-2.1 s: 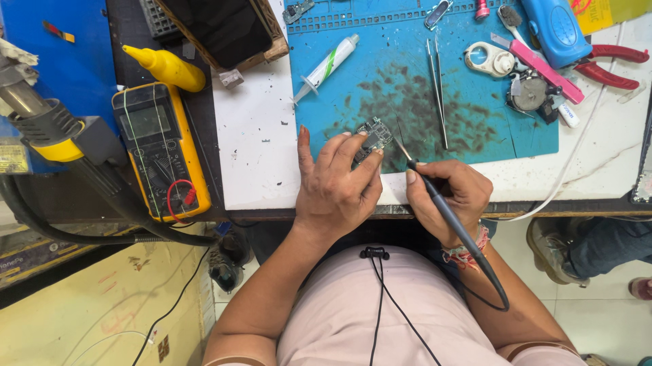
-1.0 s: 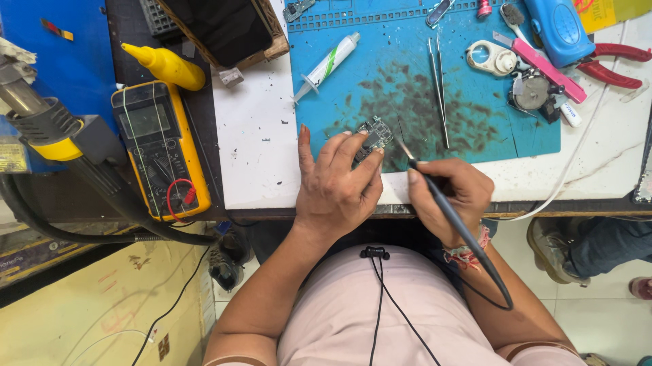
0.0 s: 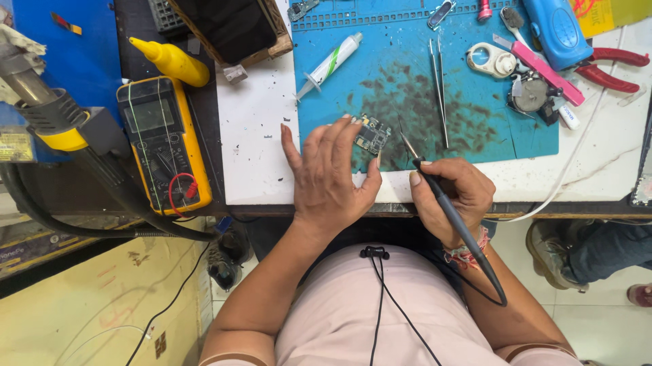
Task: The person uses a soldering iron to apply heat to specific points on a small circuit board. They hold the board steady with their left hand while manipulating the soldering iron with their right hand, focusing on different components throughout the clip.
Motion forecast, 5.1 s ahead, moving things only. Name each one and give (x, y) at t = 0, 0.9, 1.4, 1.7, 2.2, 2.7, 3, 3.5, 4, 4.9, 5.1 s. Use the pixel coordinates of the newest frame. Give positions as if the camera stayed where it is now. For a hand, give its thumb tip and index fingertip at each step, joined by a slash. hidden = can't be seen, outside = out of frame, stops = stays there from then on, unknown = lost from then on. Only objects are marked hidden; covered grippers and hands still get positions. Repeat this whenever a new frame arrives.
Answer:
grey soldering iron: (444, 201) (443, 213) (441, 213) (442, 213) (441, 214) (442, 214) (441, 214) (441, 214) (443, 213) (454, 201) (444, 208)
small circuit board: (371, 134) (372, 133) (371, 133) (372, 133) (371, 133) (372, 133) (372, 132) (371, 132) (370, 133) (371, 150) (372, 148)
left hand: (375, 162)/(355, 123) (377, 180)/(373, 158) (377, 180)/(373, 159) (376, 179)/(374, 159) (376, 180)/(373, 159) (377, 180)/(373, 158) (377, 180)/(373, 158) (377, 180)/(373, 158) (376, 180)/(372, 158) (377, 172)/(361, 128) (375, 168)/(360, 129)
right hand: (416, 173)/(427, 164) (405, 183)/(416, 179) (404, 182)/(413, 179) (405, 182)/(414, 179) (404, 183)/(413, 180) (404, 184)/(413, 180) (405, 184)/(414, 180) (404, 183)/(413, 179) (407, 182)/(416, 178) (422, 166)/(432, 161) (422, 176)/(424, 167)

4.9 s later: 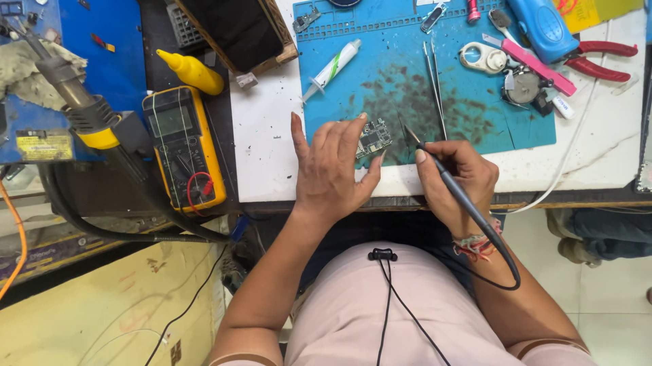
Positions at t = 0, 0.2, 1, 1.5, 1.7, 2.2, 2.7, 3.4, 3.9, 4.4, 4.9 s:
left hand: (378, 160)/(361, 117) (376, 157)/(360, 117) (377, 159)/(375, 141) stops
right hand: (421, 153)/(430, 149) (421, 161)/(423, 153) (411, 159)/(418, 153) stops

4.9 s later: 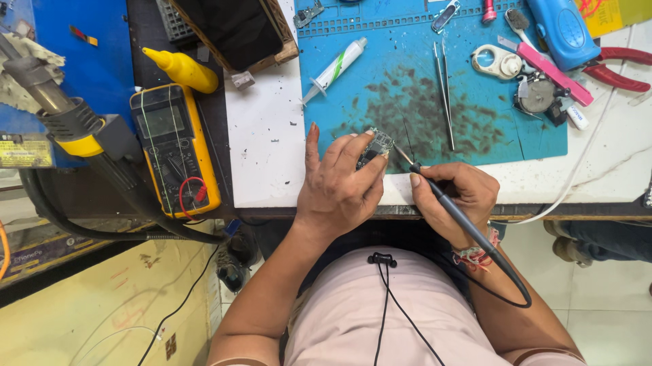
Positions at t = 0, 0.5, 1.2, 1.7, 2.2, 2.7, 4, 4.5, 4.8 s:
grey soldering iron: (450, 207) (450, 210) (452, 213) (453, 213) (451, 215) (452, 216) (463, 195) (439, 150) (422, 112)
small circuit board: (373, 149) (373, 150) (374, 153) (380, 136) (380, 136) (380, 136) (380, 136) (382, 143) (382, 143)
white syringe with green label: (335, 69) (335, 69) (335, 69) (335, 69) (335, 69) (335, 69) (335, 69) (335, 69) (355, 71)
left hand: (381, 173)/(382, 158) (381, 174)/(383, 158) (378, 182)/(373, 138) (374, 172)/(375, 140) (372, 174)/(378, 156) (372, 175)/(378, 158) (373, 175)/(377, 158) (367, 166)/(367, 135) (361, 97)/(343, 57)
right hand: (416, 174)/(426, 170) (416, 175)/(426, 173) (417, 178)/(426, 175) (419, 180)/(428, 177) (412, 183)/(422, 179) (414, 184)/(424, 180) (429, 161)/(439, 156) (438, 133)/(423, 109) (451, 133)/(467, 122)

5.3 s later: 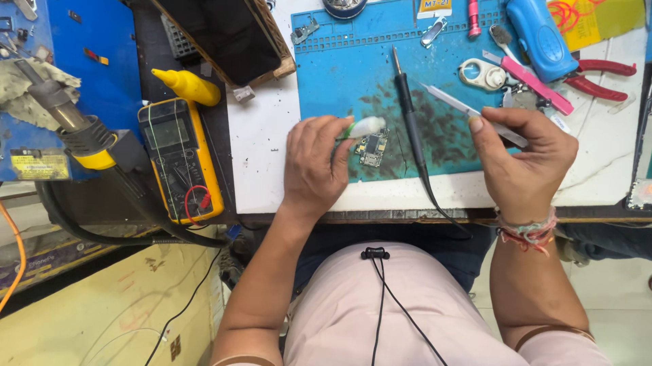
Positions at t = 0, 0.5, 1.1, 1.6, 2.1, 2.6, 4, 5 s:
grey soldering iron: (411, 120) (411, 120) (411, 120) (411, 120) (411, 120) (411, 120) (444, 181) (439, 209)
small circuit board: (373, 146) (373, 146) (373, 146) (373, 146) (368, 142) (369, 141) (367, 136) (368, 133)
white syringe with green label: (348, 131) (355, 130) (357, 131) (322, 109) (309, 89) stops
metal tweezers: (476, 117) (481, 145) (467, 153) (429, 190) (414, 198) (402, 194) (447, 56) (447, 56)
left hand: (355, 139)/(350, 119) (357, 138)/(353, 120) (360, 140)/(356, 119) (358, 161)/(357, 143) (365, 176)/(362, 156) (366, 176)/(363, 155) (364, 172)/(358, 151) (362, 169)/(359, 154)
right hand: (482, 121)/(491, 116) (450, 140)/(456, 126) (442, 149)/(446, 134) (412, 184)/(412, 171) (403, 192)/(399, 181) (404, 202)/(398, 191) (435, 180)/(438, 162) (406, 189)/(414, 182)

